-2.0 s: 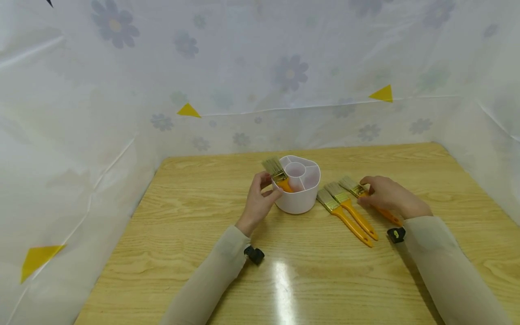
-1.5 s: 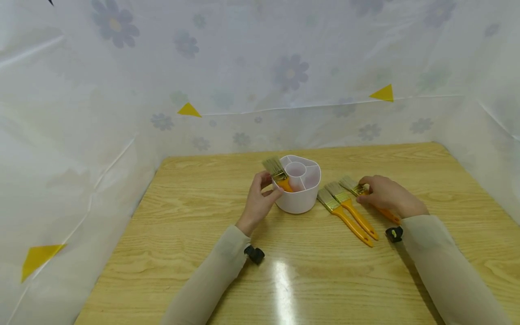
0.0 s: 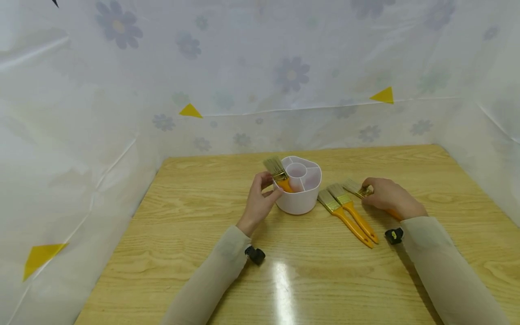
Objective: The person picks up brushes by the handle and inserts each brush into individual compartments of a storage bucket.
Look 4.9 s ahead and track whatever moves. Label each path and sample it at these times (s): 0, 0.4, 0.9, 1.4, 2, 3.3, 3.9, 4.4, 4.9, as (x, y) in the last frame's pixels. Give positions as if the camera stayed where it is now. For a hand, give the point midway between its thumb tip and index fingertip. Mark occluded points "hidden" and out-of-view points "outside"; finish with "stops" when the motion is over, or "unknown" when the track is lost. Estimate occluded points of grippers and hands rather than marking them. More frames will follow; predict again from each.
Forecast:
orange-handled paintbrush: (369, 197) (369, 196) (369, 195) (369, 193) (368, 189) (363, 184) (361, 184) (359, 183) (357, 182)
right hand: (363, 195) (364, 195) (366, 192) (366, 190) (363, 186) (358, 182) (355, 182) stops

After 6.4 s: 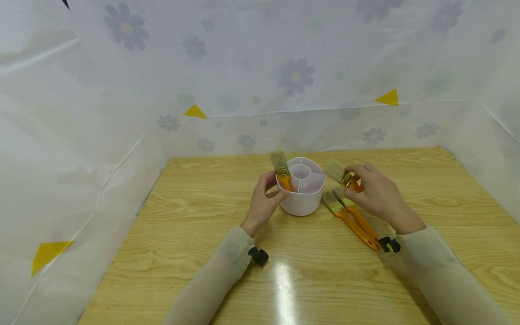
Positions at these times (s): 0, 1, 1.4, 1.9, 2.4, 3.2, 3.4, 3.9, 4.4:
orange-handled paintbrush: (353, 183) (347, 182) (343, 181) (338, 179) (333, 178) (326, 174) (324, 173) (320, 171) (316, 168)
right hand: (347, 181) (341, 180) (338, 177) (333, 176) (327, 175) (319, 170) (318, 170) (314, 167) (311, 165)

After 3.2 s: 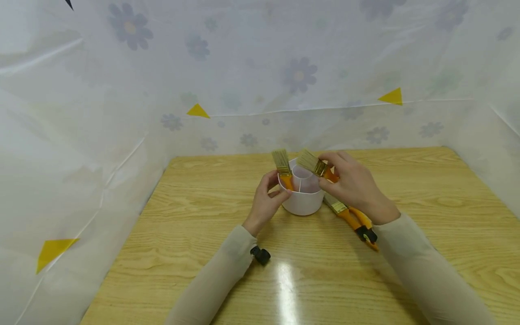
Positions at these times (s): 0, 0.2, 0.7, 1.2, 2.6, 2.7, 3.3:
orange-handled paintbrush: (328, 173) (327, 172) (323, 170) (319, 167) (307, 163) (307, 162) (303, 160)
right hand: (322, 170) (320, 169) (317, 166) (314, 164) (300, 158) (300, 158) (297, 154)

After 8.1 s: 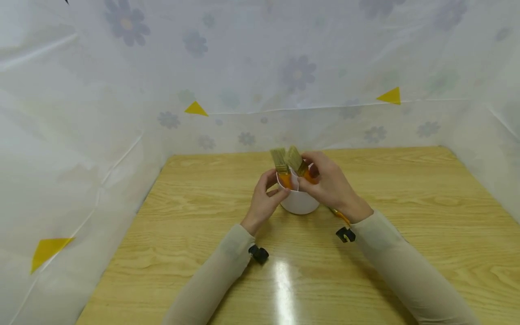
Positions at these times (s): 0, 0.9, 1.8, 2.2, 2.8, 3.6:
orange-handled paintbrush: (307, 174) (307, 178) (307, 181) stops
right hand: (300, 168) (302, 172) (303, 177) (304, 178) stops

